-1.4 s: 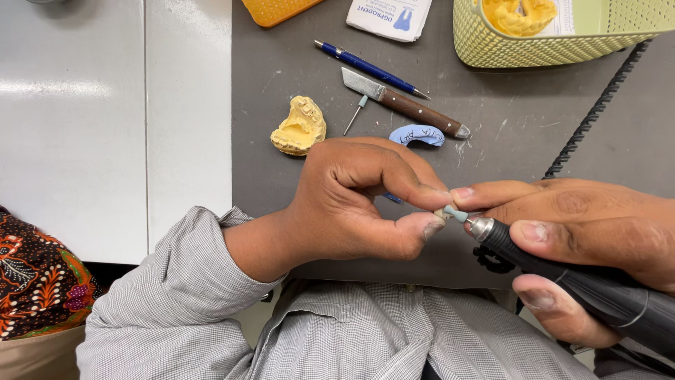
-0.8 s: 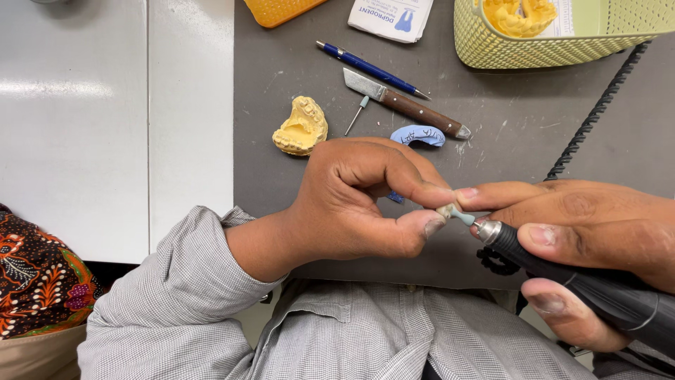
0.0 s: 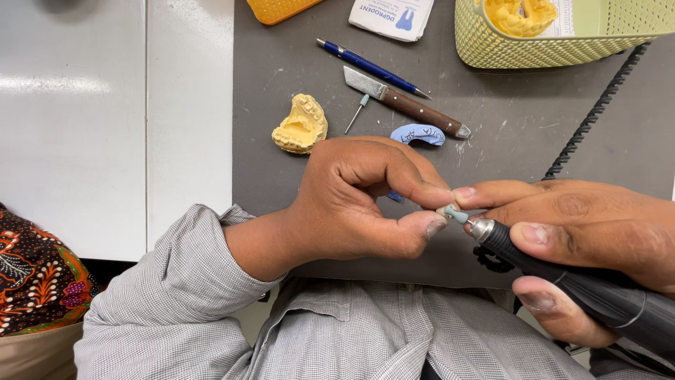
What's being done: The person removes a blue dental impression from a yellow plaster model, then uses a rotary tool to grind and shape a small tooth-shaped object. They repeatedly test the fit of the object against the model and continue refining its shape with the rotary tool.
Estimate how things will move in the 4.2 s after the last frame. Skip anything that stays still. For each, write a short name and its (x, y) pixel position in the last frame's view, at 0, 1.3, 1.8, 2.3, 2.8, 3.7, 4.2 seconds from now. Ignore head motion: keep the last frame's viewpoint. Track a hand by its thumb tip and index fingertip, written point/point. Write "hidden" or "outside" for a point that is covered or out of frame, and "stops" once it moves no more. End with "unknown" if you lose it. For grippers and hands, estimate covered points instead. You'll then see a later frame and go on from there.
right hand: (513, 239)/(510, 275) (502, 265)/(490, 250) (519, 242)/(500, 254) (516, 254)/(502, 241) (530, 262)/(521, 218) (524, 259)/(511, 219) (524, 255)/(509, 225)

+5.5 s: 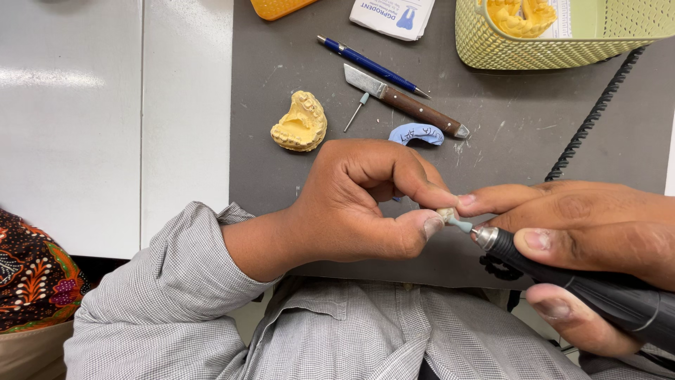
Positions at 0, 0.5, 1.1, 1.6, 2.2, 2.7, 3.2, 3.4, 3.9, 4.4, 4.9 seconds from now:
right hand: (527, 265)/(519, 220) (540, 276)/(529, 227) (542, 277)/(533, 227) (534, 272)/(524, 227) (535, 267)/(521, 224) (535, 271)/(527, 231) (533, 272)/(524, 224) (537, 272)/(529, 223) (531, 271)/(525, 225) (528, 260)/(509, 220) (535, 269)/(508, 226)

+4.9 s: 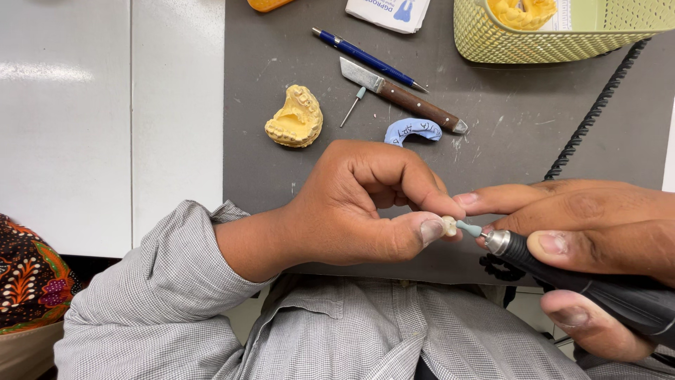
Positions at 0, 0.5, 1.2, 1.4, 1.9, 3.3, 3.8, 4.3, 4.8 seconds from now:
right hand: (538, 271)/(513, 228) (544, 282)/(519, 233) (544, 284)/(523, 234) (540, 284)/(526, 235) (552, 285)/(526, 235) (545, 286)/(531, 236) (537, 281)/(516, 232) (530, 264)/(502, 233) (537, 278)/(527, 232)

